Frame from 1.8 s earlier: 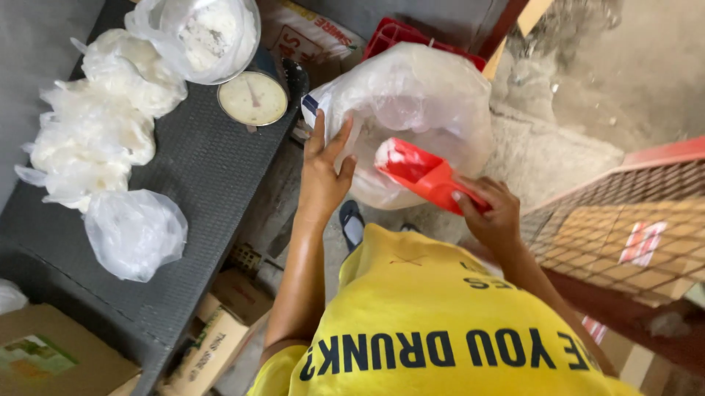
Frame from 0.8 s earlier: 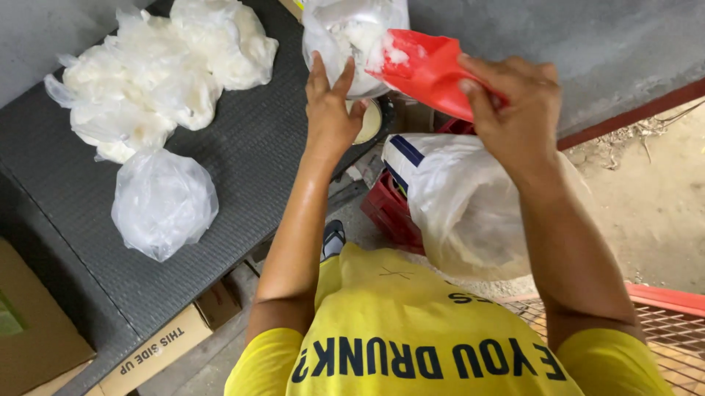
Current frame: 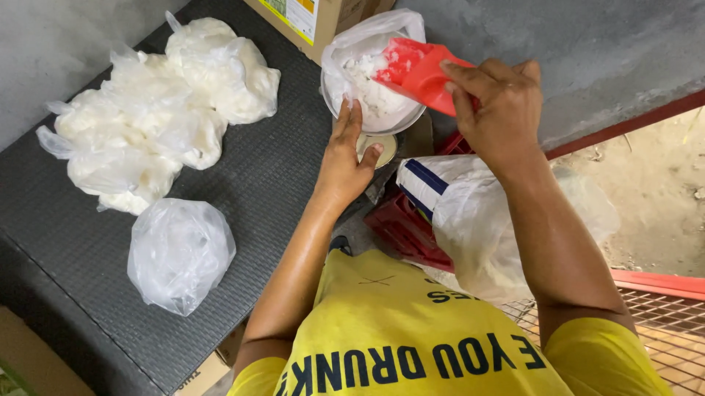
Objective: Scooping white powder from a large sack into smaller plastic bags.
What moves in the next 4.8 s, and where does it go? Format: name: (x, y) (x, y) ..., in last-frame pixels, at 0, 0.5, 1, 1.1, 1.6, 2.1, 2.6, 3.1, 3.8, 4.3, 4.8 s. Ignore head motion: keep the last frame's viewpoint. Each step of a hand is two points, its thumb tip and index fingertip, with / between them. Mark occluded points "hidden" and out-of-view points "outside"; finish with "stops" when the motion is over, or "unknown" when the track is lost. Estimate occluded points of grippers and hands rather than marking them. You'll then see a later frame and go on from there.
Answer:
red plastic scoop: (419, 73) (423, 93) (422, 103) (422, 106) (498, 138) (582, 275) (521, 253) (467, 224) (476, 226) (475, 222) (480, 226)
large white plastic-lined sack: (501, 225) (501, 225) (501, 225) (501, 225) (501, 225) (501, 225) (521, 232) (527, 234) (536, 236) (534, 237) (528, 236)
left hand: (379, 147)/(356, 100) (377, 142)/(355, 96) (383, 153)/(364, 104) (385, 154)/(366, 104) (406, 162)/(383, 109) (493, 262)/(523, 228) (477, 236)/(511, 201) (489, 241)/(529, 209) (509, 246)/(551, 216) (507, 248)/(547, 217) (502, 247)/(537, 218)
right hand: (455, 89)/(446, 76) (450, 98)/(445, 91) (454, 113)/(450, 96) (452, 122)/(447, 105) (538, 175)/(558, 156) (617, 317)/(634, 307) (526, 273)/(534, 251) (487, 240)/(483, 233) (488, 238)/(487, 236) (485, 240)/(482, 234) (489, 244)/(485, 234)

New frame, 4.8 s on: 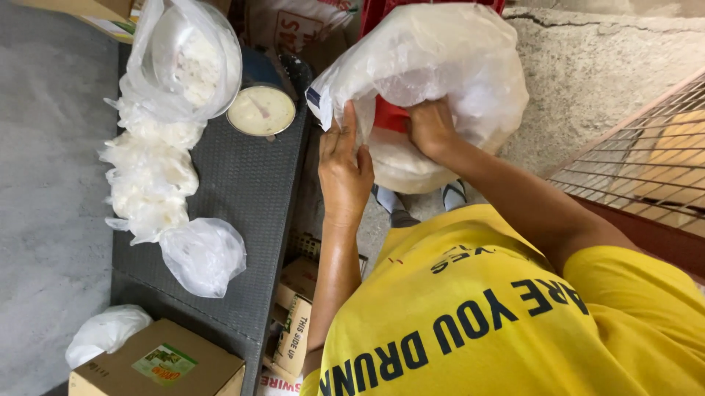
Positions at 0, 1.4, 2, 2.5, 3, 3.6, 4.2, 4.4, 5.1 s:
red plastic scoop: (391, 114) (299, 80) (170, 65) (173, 66) (175, 90) (155, 83) (209, 74) (276, 43) (443, 120)
left hand: (358, 149)/(349, 103) (265, 151)/(219, 131) (209, 129)/(166, 124) (204, 139)/(162, 133) (206, 141)/(167, 135) (211, 142)/(173, 135) (206, 153)/(147, 148) (209, 146)/(145, 144) (367, 135)/(365, 113)
right hand: (413, 124)/(404, 117) (339, 85)/(348, 68) (179, 63)/(163, 55) (180, 60)/(166, 51) (187, 81)/(171, 74) (173, 75)/(160, 69) (239, 72)/(237, 56) (324, 54)/(330, 50) (469, 143)/(476, 113)

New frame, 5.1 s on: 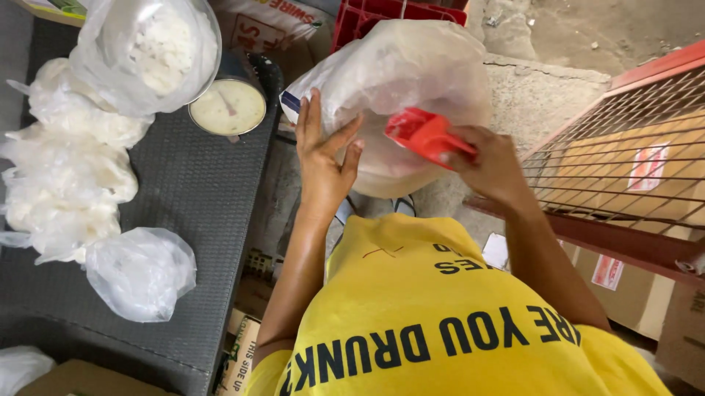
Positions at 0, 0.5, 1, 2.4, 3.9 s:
red plastic scoop: (424, 134) (400, 129) (396, 126) (354, 151) (358, 118)
large white plastic-lined sack: (394, 106) (394, 106) (394, 106) (371, 115) (361, 104)
left hand: (357, 141)/(360, 118) (363, 162)/(350, 125) (360, 162)/(342, 123) (299, 113)/(303, 82) (307, 113)/(307, 75)
right hand: (446, 156)/(452, 131) (416, 162)/(412, 128) (417, 171)/(417, 124) (377, 153)/(356, 137) (386, 123)/(373, 109)

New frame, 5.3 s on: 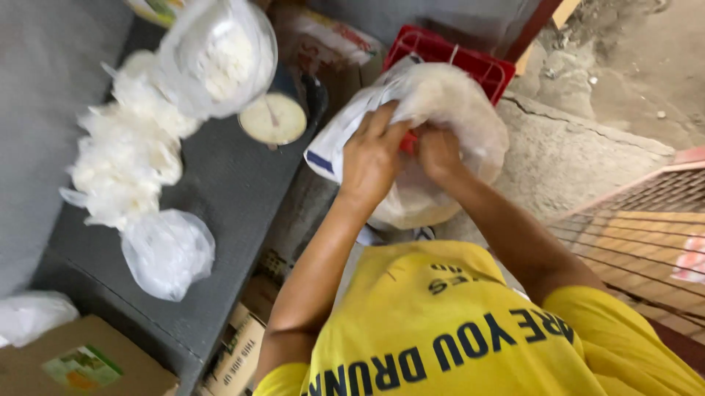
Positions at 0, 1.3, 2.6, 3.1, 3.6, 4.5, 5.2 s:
red plastic scoop: (409, 141) (394, 144) (435, 120) (239, 58) (218, 50) (214, 64) (231, 69)
large white plastic-lined sack: (416, 143) (433, 134) (408, 155) stops
left hand: (395, 141)/(405, 125) (375, 116)/(382, 107) (363, 139)/(362, 118) (214, 131)/(182, 111) (214, 124)/(180, 104) (219, 122)/(188, 108) (219, 134)/(195, 115)
right hand: (416, 147)/(412, 128) (416, 148)/(411, 138) (486, 150)/(497, 146) (266, 52)/(269, 33) (244, 45)/(245, 34) (240, 61)/(235, 44) (249, 66)/(239, 55)

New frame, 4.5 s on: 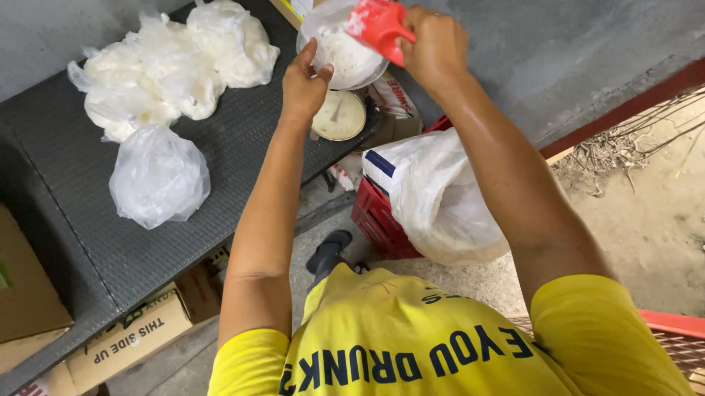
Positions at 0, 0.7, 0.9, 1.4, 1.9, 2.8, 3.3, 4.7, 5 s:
red plastic scoop: (380, 26) (385, 40) (380, 34) (449, 54) (557, 247) (437, 208) (463, 201) (419, 187) (423, 192)
left hand: (332, 68)/(315, 39) (328, 77)/(318, 47) (331, 86)/(322, 57) (333, 75)/(307, 29) (461, 201)/(474, 153) (395, 188)/(426, 162) (395, 186)/(424, 152) (397, 182)/(427, 156) (394, 180)/(426, 151)
right hand: (399, 40)/(409, 27) (400, 50)/(401, 36) (398, 50)/(401, 36) (472, 97)/(481, 96) (557, 291)/(568, 300) (446, 226)/(453, 215) (482, 214)/(478, 208) (436, 201)/(431, 190) (442, 209)/(437, 197)

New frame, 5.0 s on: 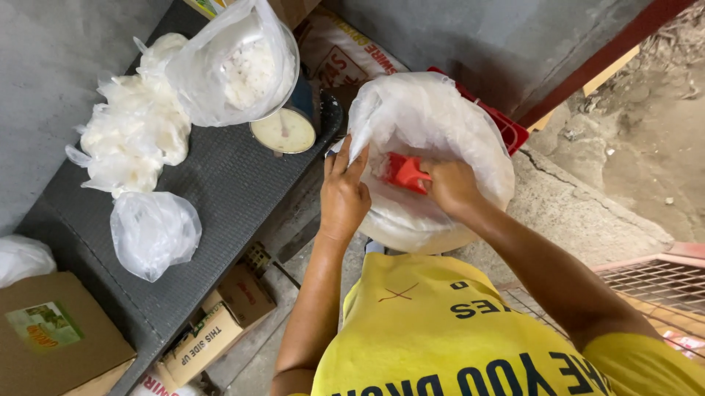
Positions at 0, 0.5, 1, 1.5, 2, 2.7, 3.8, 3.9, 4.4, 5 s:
red plastic scoop: (404, 172) (473, 179) (386, 72) (270, 43) (267, 49) (274, 58) (450, 81) (478, 126) (486, 199) (471, 189)
large white plastic-lined sack: (426, 161) (430, 161) (441, 168) (441, 168) (441, 168) (441, 168) (441, 168) (441, 168) (441, 168) (453, 158)
left hand: (351, 185)/(366, 143) (372, 182)/(367, 147) (367, 168)/(356, 132) (261, 105)/(228, 84) (258, 101)/(230, 81) (272, 114)/(233, 95) (288, 113)/(248, 78) (303, 125)/(268, 87) (391, 173)/(391, 141) (393, 203)/(400, 160)
right hand: (432, 182)/(422, 170) (506, 206)/(522, 194) (422, 86)/(439, 70) (296, 37)/(287, 36) (285, 40)/(286, 39) (301, 62)/(296, 53) (506, 121)/(522, 114) (527, 160)/(544, 136) (516, 210)/(528, 197) (488, 211)/(479, 191)

